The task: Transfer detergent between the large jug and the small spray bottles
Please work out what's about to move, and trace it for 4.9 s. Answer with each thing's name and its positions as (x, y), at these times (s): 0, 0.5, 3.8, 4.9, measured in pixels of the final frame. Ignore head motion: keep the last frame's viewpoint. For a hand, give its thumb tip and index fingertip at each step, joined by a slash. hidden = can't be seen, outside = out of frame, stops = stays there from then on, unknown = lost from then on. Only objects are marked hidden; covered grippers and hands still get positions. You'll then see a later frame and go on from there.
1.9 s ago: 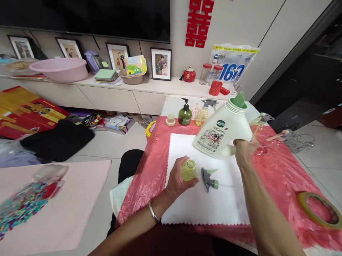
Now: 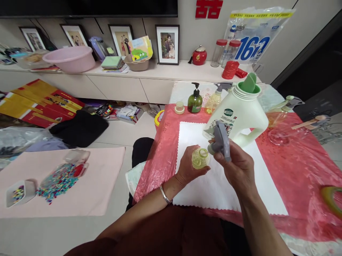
grey and green trigger spray head: (221, 141) (205, 146) (209, 148) (208, 148)
left hand: (211, 170)/(198, 147) (213, 164)/(206, 155) (212, 166)/(203, 150) (213, 165)/(205, 155)
right hand: (214, 153)/(215, 142) (204, 155)/(200, 147) (201, 157)/(202, 144) (202, 155)/(202, 149)

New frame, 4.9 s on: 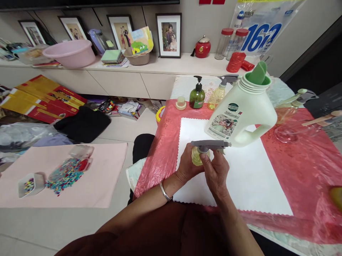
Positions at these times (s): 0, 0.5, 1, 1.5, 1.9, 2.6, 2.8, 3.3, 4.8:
small yellow spray bottle: (199, 156) (199, 156) (199, 156) (199, 155) (200, 155) (200, 156) (200, 156) (200, 156) (309, 154)
grey and green trigger spray head: (210, 145) (210, 145) (211, 146) (211, 147) (211, 146) (211, 147) (211, 147) (210, 150) outside
left hand: (214, 163)/(207, 153) (212, 161)/(205, 147) (211, 161)/(202, 144) (212, 163)/(200, 142) (211, 165)/(199, 141) unknown
right hand: (204, 153)/(204, 146) (204, 152)/(200, 144) (204, 154)/(199, 143) (207, 152)/(202, 145) (209, 151)/(204, 135) (207, 154)/(203, 139) (209, 152)/(201, 137) (204, 155)/(202, 136) (338, 144)/(341, 150)

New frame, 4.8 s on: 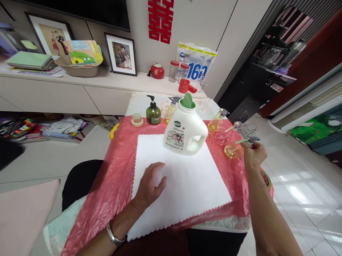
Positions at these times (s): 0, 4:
small yellow spray bottle: (170, 113) (151, 180)
grey and green trigger spray head: (175, 100) (163, 173)
left hand: (163, 176)/(164, 165) (162, 178)/(162, 175)
right hand: (242, 142)/(245, 145) (151, 184)/(155, 176)

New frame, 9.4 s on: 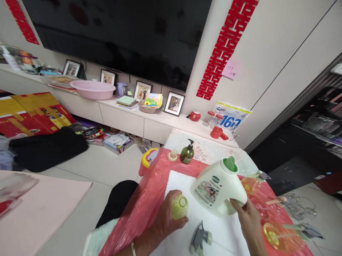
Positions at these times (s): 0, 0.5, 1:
large white detergent jug: (218, 188) (219, 189) (239, 207)
right hand: (232, 198)/(234, 196) (233, 196)/(234, 196) (261, 214)/(260, 208)

